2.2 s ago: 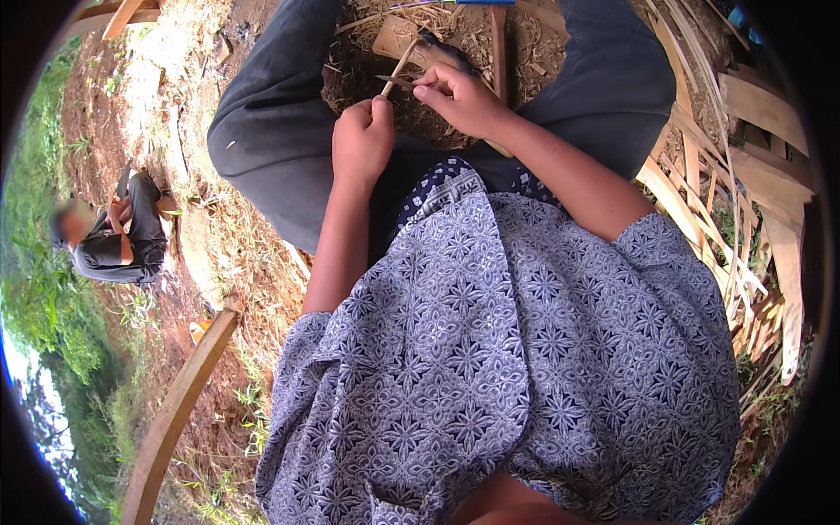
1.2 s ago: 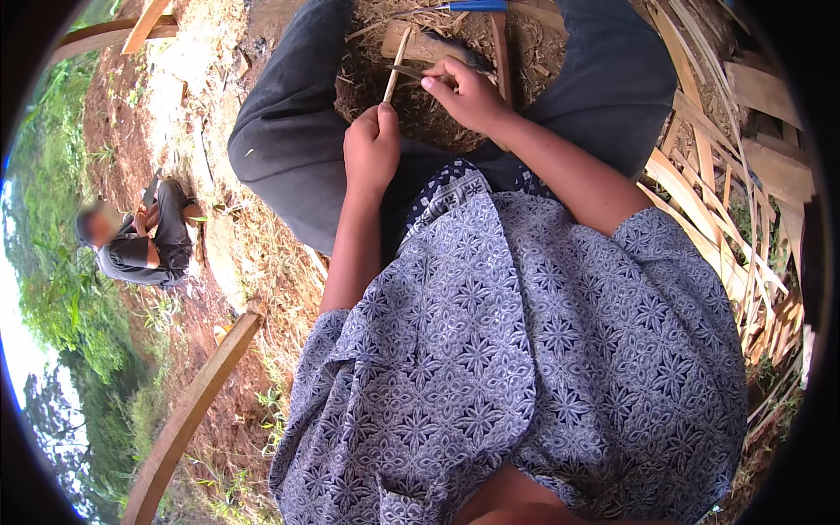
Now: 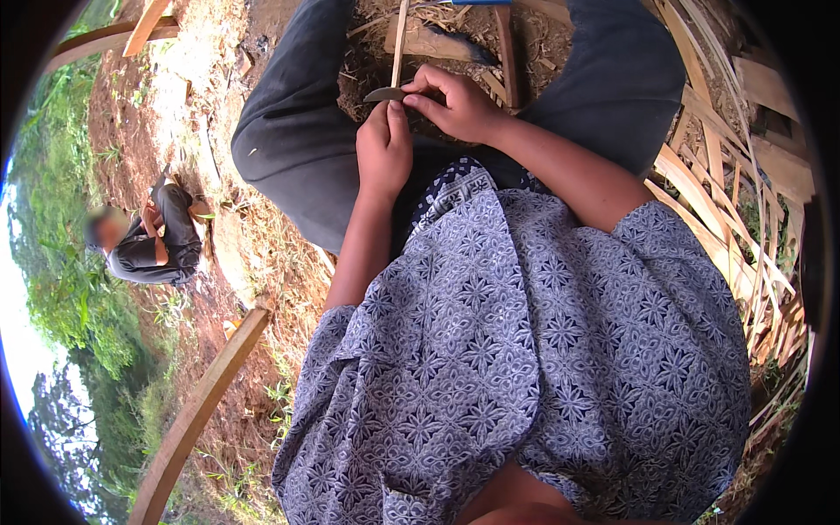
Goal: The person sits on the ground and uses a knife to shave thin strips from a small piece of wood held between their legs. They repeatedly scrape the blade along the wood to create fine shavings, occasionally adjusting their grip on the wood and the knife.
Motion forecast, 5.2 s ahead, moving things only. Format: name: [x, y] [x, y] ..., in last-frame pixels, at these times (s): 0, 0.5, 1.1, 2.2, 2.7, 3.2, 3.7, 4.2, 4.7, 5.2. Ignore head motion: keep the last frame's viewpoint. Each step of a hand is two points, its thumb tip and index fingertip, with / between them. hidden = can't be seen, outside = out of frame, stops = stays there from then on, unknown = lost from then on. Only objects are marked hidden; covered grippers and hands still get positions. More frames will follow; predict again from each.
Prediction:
thin pale wooden stick: [396, 71] [404, 82] [391, 51] [383, 43] [388, 52] [395, 68] [395, 62] [389, 58] [363, 53] hidden
curved knife with wooden handle: [420, 97] [478, 40] [476, 35] [431, 70] [407, 90] [406, 99] [410, 92] [404, 80] [418, 85] [396, 82]
left hand: [395, 103]/[404, 115] [393, 108]/[412, 145] [363, 48]/[356, 53] [332, 42]/[331, 39] [349, 62]/[346, 57] [360, 84]/[358, 77] [363, 74]/[362, 70] [386, 71]/[377, 43] [374, 57]/[376, 49] [382, 69]/[376, 60]
right hand: [408, 100]/[410, 92] [465, 32]/[471, 32] [464, 22]/[469, 26] [423, 60]/[419, 51] [395, 84]/[394, 76] [395, 96]/[394, 92] [395, 91]/[399, 85] [391, 79]/[397, 68] [403, 54]/[395, 59] [384, 69]/[378, 64]

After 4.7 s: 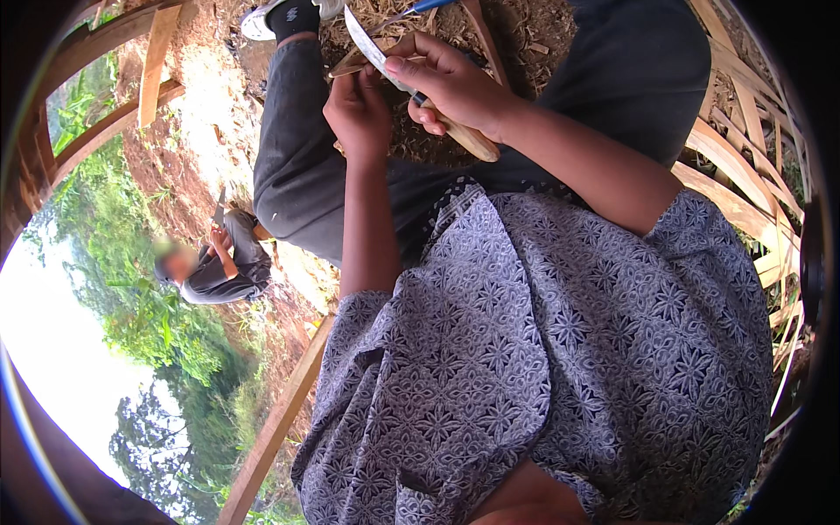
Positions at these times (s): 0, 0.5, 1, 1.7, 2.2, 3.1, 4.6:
thin pale wooden stick: [357, 68] hidden hidden hidden hidden [318, 140] [327, 160]
curved knife with wooden handle: [412, 91] [392, 93] [395, 69] [403, 100] [404, 86] [362, 77] [366, 92]
left hand: [369, 69]/[368, 60] [382, 76]/[374, 69] [385, 63]/[386, 62] [390, 81]/[389, 77] [380, 77]/[382, 64] [317, 159]/[259, 66] [323, 169]/[266, 78]
right hand: [386, 67]/[383, 71] [374, 86]/[370, 80] [385, 64]/[382, 53] [392, 95]/[388, 89] [390, 82]/[387, 77] [361, 115]/[352, 89] [362, 132]/[354, 102]

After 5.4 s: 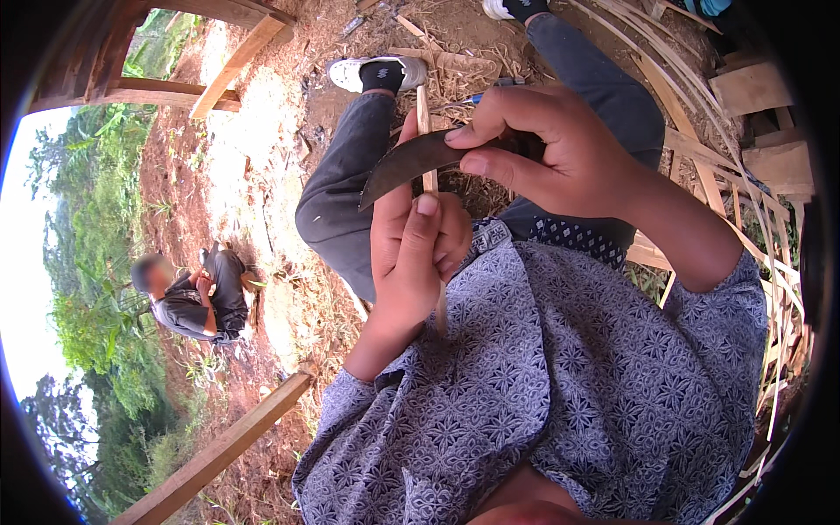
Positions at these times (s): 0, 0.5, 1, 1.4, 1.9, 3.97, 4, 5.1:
thin pale wooden stick: [430, 186] [444, 210] [431, 203] [450, 211] [438, 200] [433, 194] [432, 193] [439, 209]
curved knife with wooden handle: [483, 142] [604, 10] [487, 147] [560, 13] [494, 148] [497, 110] [507, 84] [518, 98]
left hand: [427, 189]/[409, 118] [437, 210]/[424, 128] [421, 186]/[413, 124] [441, 211]/[440, 138] [433, 186]/[426, 125] [421, 172]/[436, 147] [420, 173]/[436, 147] [429, 185]/[434, 155]
right hand: [473, 169]/[466, 144] [554, 15]/[556, 7] [472, 166]/[464, 142] [542, 35]/[542, 27] [476, 168]/[469, 146] [483, 103]/[480, 89] [494, 81]/[491, 69] [500, 110]/[494, 96]

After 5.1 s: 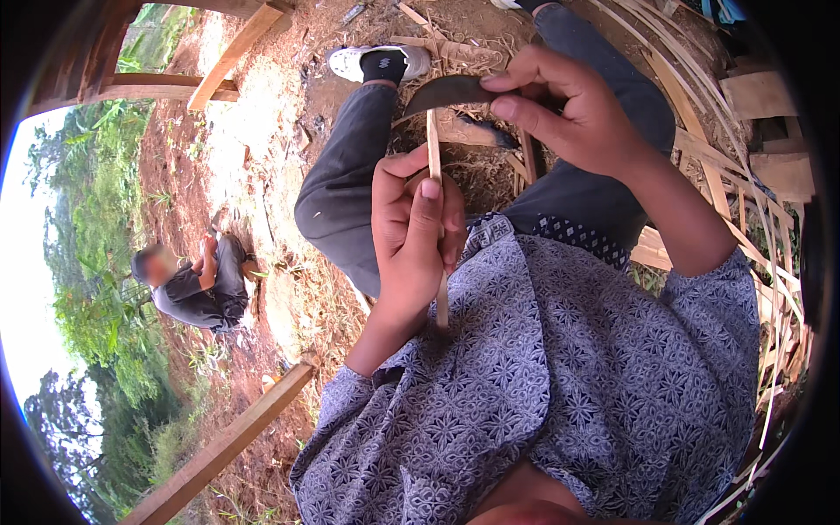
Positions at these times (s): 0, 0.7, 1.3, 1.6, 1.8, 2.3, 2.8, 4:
thin pale wooden stick: [437, 203] [445, 194] [461, 213] [444, 188] [449, 188] [438, 198] [453, 187] [467, 187]
curved knife with wooden handle: [518, 91] [565, 26] [600, 41] [530, 120] [517, 133] [597, 50] [522, 115] [595, 50]
left hand: [427, 179]/[432, 149] [443, 189]/[442, 154] [452, 214]/[455, 176] [440, 187]/[433, 157] [448, 182]/[438, 173] [434, 198]/[429, 158] [447, 190]/[447, 152] [468, 195]/[461, 154]
right hand: [500, 103]/[494, 88] [551, 41]/[551, 37] [569, 16]/[569, 9] [516, 130]/[510, 109] [496, 157]/[494, 136] [593, 25]/[591, 17] [510, 103]/[504, 86] [596, 23]/[591, 7]

